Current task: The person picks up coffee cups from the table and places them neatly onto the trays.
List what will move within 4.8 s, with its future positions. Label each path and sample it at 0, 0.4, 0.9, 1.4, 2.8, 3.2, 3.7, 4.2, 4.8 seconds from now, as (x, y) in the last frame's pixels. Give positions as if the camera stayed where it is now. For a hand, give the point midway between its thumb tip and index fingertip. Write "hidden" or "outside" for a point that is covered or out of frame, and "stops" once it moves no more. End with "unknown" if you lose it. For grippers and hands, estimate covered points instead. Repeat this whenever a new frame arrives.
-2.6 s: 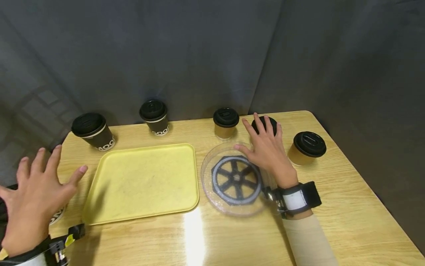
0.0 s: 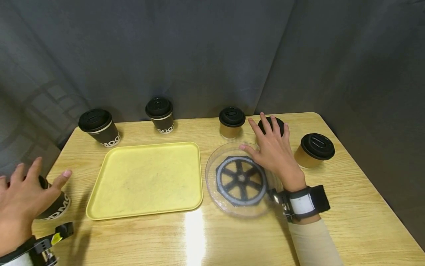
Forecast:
left hand: (44, 162) (49, 168) (46, 176) (43, 181) stops

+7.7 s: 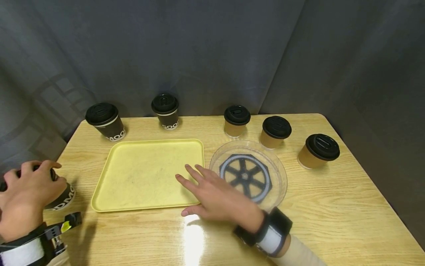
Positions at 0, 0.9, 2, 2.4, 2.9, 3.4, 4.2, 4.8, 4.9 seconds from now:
black paper coffee cup with black lid: (48, 191) (48, 191) (48, 191) (48, 191) (48, 191) (46, 190) (46, 186) (48, 180) (48, 179)
left hand: (50, 176) (50, 175) (51, 174) (51, 174) (51, 174) (50, 170) (45, 171) (49, 162) (49, 160)
right hand: (179, 196) (181, 205) (191, 210) (195, 209) stops

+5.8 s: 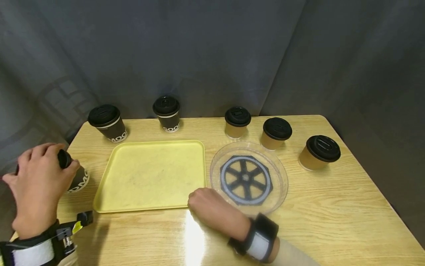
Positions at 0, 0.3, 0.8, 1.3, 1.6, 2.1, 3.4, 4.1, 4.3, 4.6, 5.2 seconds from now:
black paper coffee cup with black lid: (62, 171) (71, 166) (85, 157) (93, 154) (99, 151) (106, 145) (124, 142) (129, 145) stops
left hand: (63, 156) (72, 151) (87, 142) (97, 139) (103, 136) (110, 131) (130, 132) (137, 133) stops

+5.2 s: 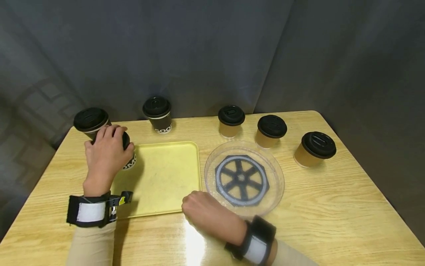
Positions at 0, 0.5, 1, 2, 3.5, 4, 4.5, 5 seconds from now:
left hand: (126, 137) (128, 135) (130, 131) (114, 118) (99, 109) (97, 109) (99, 110) (101, 111)

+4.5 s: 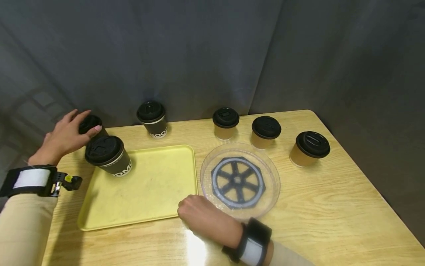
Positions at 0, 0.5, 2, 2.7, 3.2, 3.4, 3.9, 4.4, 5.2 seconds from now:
black paper coffee cup with black lid: (92, 129) (92, 129) (81, 134) (73, 141) (68, 146) (67, 148) (64, 156) (62, 163) (67, 178)
left hand: (92, 117) (94, 117) (80, 118) (72, 122) (68, 128) (66, 130) (64, 138) (63, 147) (70, 165)

